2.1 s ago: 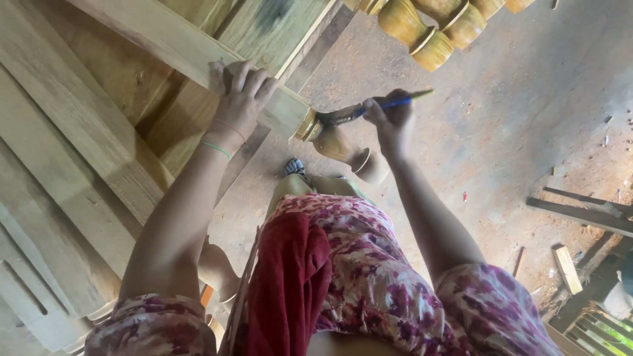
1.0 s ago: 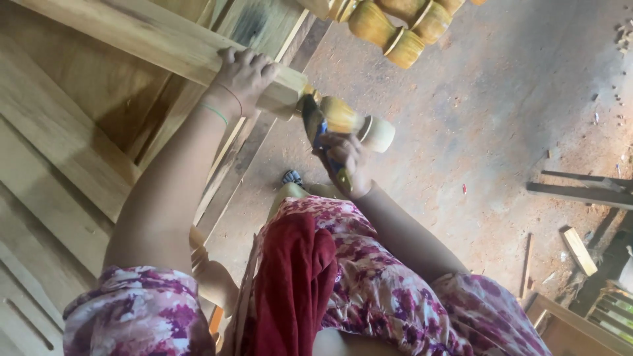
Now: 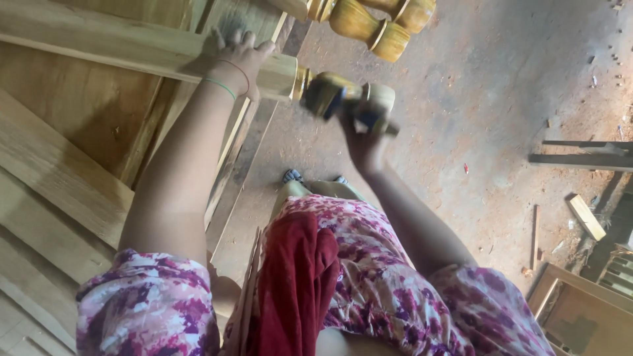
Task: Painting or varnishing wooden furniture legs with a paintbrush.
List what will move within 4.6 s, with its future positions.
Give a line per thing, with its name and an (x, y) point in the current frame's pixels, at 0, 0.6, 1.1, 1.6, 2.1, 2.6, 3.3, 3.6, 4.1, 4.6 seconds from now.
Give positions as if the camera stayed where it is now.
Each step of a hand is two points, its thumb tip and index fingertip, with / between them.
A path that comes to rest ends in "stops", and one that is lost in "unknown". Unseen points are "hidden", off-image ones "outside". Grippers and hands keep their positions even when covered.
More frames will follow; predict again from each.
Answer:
blue-handled paintbrush: (348, 107) (323, 113) (335, 132) (337, 127) (349, 99) (335, 126) (362, 77) (374, 54) (375, 51) (374, 61)
left hand: (251, 100)/(271, 47) (252, 99)/(271, 44) (255, 100)/(271, 44) (254, 103)/(264, 46) (250, 100)/(264, 53) (252, 101)/(264, 56) (255, 91)/(263, 46) (252, 92)/(259, 60) stops
right hand: (338, 116)/(360, 102) (314, 123)/(333, 119) (349, 131)/(349, 132) (356, 132)/(349, 134) (346, 105)/(357, 102) (332, 136)/(339, 138) (355, 73)/(368, 67) (371, 39)/(383, 28) (370, 38)/(386, 27) (375, 45)/(389, 37)

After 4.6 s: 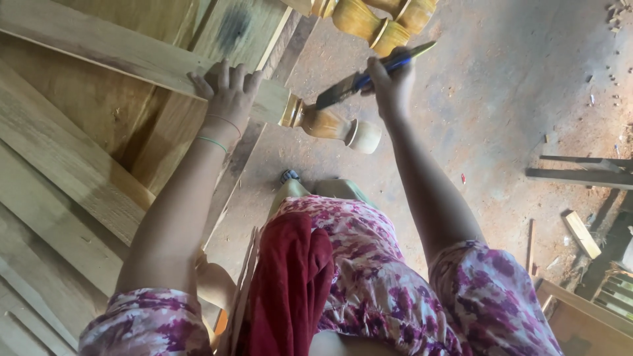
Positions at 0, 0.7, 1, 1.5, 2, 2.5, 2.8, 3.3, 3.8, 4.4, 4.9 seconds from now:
blue-handled paintbrush: (371, 77) (340, 66) (359, 72) (359, 102) (353, 82) (367, 95) (391, 92) (349, 58) (408, 129) (352, 183) (380, 151)
turned wooden furniture leg: (178, 69) (200, 67) (200, 70) (199, 76) (207, 68) (207, 71) (211, 70) (202, 64) (200, 73) (192, 80) (184, 88)
left hand: (237, 105)/(259, 70) (249, 99)/(259, 82) (245, 95)/(252, 97) (239, 104)/(252, 95) (243, 105)/(252, 93) (241, 102)/(254, 90) (241, 98)/(255, 87) (243, 103)/(257, 85) (250, 104)/(260, 76) (241, 109)/(261, 79) (248, 109)/(259, 79)
right hand: (372, 62)/(386, 55) (339, 50)/(346, 40) (355, 58)/(365, 46) (358, 86)/(364, 81) (360, 60)/(371, 62) (369, 74)/(380, 69) (389, 74)/(396, 68) (347, 45)/(349, 39) (403, 124)/(420, 122) (341, 192)/(350, 182) (362, 164)/(374, 158)

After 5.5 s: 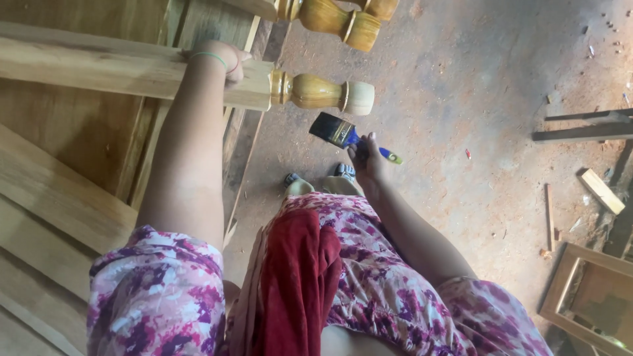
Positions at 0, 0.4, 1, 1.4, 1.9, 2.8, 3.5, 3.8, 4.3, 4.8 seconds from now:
blue-handled paintbrush: (353, 139) (356, 137) (372, 151) (379, 129) (361, 147) (412, 85) (405, 94) (404, 106) (395, 107) (404, 79)
turned wooden furniture leg: (166, 72) (164, 74) (169, 67) (168, 58) (170, 65) (171, 63) (175, 61) (174, 67) (170, 70) (168, 78)
left hand: (215, 87)/(249, 55) (212, 85)/(248, 64) (218, 85)/(243, 51) (225, 96)/(240, 52) (220, 96)/(239, 49) (231, 93)/(244, 53) (230, 84)/(235, 66) (244, 113)/(241, 69) (235, 105)/(241, 59) (233, 111)/(238, 70)
right hand: (374, 135)/(362, 137) (377, 144)/(365, 143) (376, 161)/(378, 154) (377, 138)/(382, 135) (357, 155)/(361, 149) (427, 75)/(431, 77) (416, 78)/(419, 82) (421, 86)/(422, 92) (413, 90)/(419, 93) (404, 68)/(414, 67)

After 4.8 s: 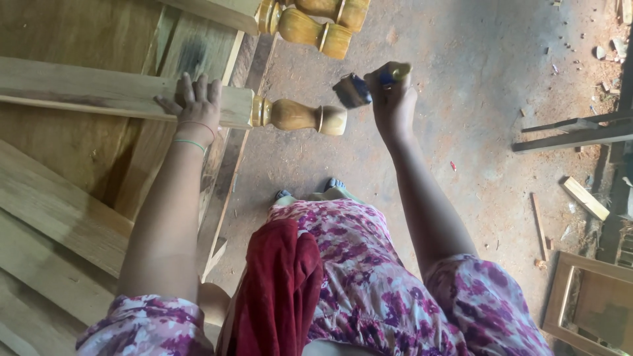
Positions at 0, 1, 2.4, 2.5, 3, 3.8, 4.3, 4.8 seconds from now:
blue-handled paintbrush: (370, 85) (332, 81) (353, 91) (347, 99) (365, 95) (319, 146) (347, 88) (337, 121)
left hand: (212, 125)/(215, 85) (210, 123)/(214, 87) (208, 115)/(207, 95) (205, 113)/(207, 96) (211, 147)/(204, 103) (209, 136)/(221, 92) (209, 132)/(217, 86) (217, 136)/(215, 104)
right hand: (369, 75)/(379, 73) (334, 71)/(340, 63) (353, 70)/(362, 64) (343, 77)/(354, 71) (371, 68)/(379, 68) (305, 147)/(310, 140) (341, 70)/(353, 63) (332, 108)/(344, 102)

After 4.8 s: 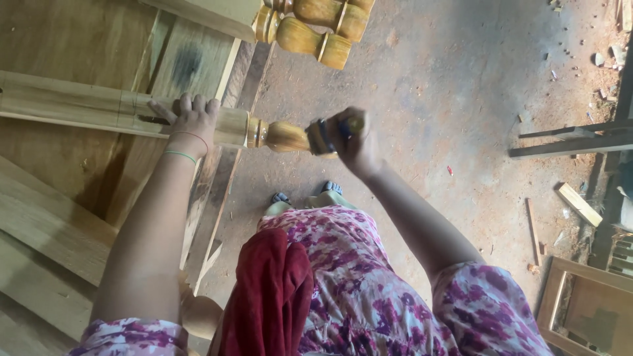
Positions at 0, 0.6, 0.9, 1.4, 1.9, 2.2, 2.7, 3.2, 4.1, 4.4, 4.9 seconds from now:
blue-handled paintbrush: (334, 133) (337, 121) (351, 123) (370, 106) (398, 111) (393, 113) (373, 75) (354, 71) (372, 78) (351, 97) (360, 80)
turned wooden furniture leg: (141, 115) (141, 105) (141, 103) (140, 102) (142, 101) (142, 102) (140, 100) (139, 99) (136, 99) stops
left hand: (213, 142)/(211, 110) (207, 133)/(209, 94) (211, 117)/(209, 90) (203, 109)/(207, 97) (200, 105)/(207, 99) (198, 108)/(205, 101) stops
right hand: (330, 119)/(342, 113) (331, 111)/(346, 112) (344, 120)/(360, 120) (374, 94)/(386, 97) (408, 95)/(419, 99) (405, 90)/(415, 94) (375, 53)/(380, 53) (360, 49)/(364, 48) (381, 62)/(385, 61) (358, 80)/(362, 79) (370, 61)/(375, 62)

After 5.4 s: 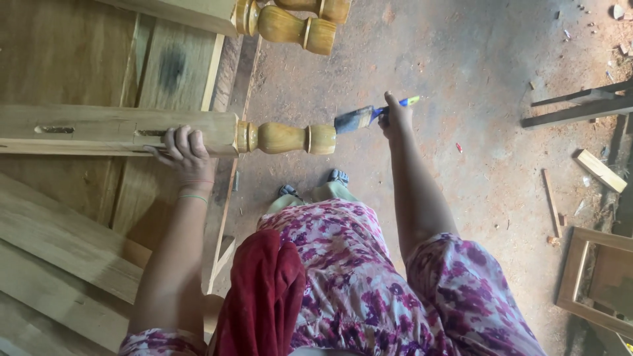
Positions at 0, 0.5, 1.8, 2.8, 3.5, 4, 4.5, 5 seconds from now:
blue-handled paintbrush: (376, 114) (358, 130) (388, 125) (352, 133) (418, 183) (271, 164) (256, 178) (254, 204)
turned wooden furniture leg: (135, 132) (132, 135) (140, 144) (132, 140) (120, 135) (130, 129) (131, 111) (132, 108)
left hand: (192, 138)/(198, 130) (192, 133)/(200, 126) (197, 149)/(200, 124) (203, 162)/(199, 118) (91, 146)/(115, 114) (164, 162)/(173, 111) (170, 138)/(187, 96) (178, 129)/(158, 88)
right hand: (389, 94)/(391, 104) (378, 111)/(371, 129) (415, 115)/(417, 126) (343, 129)/(355, 134) (424, 177)/(431, 179) (268, 170)/(275, 159) (248, 191)/(250, 186) (252, 215)/(243, 209)

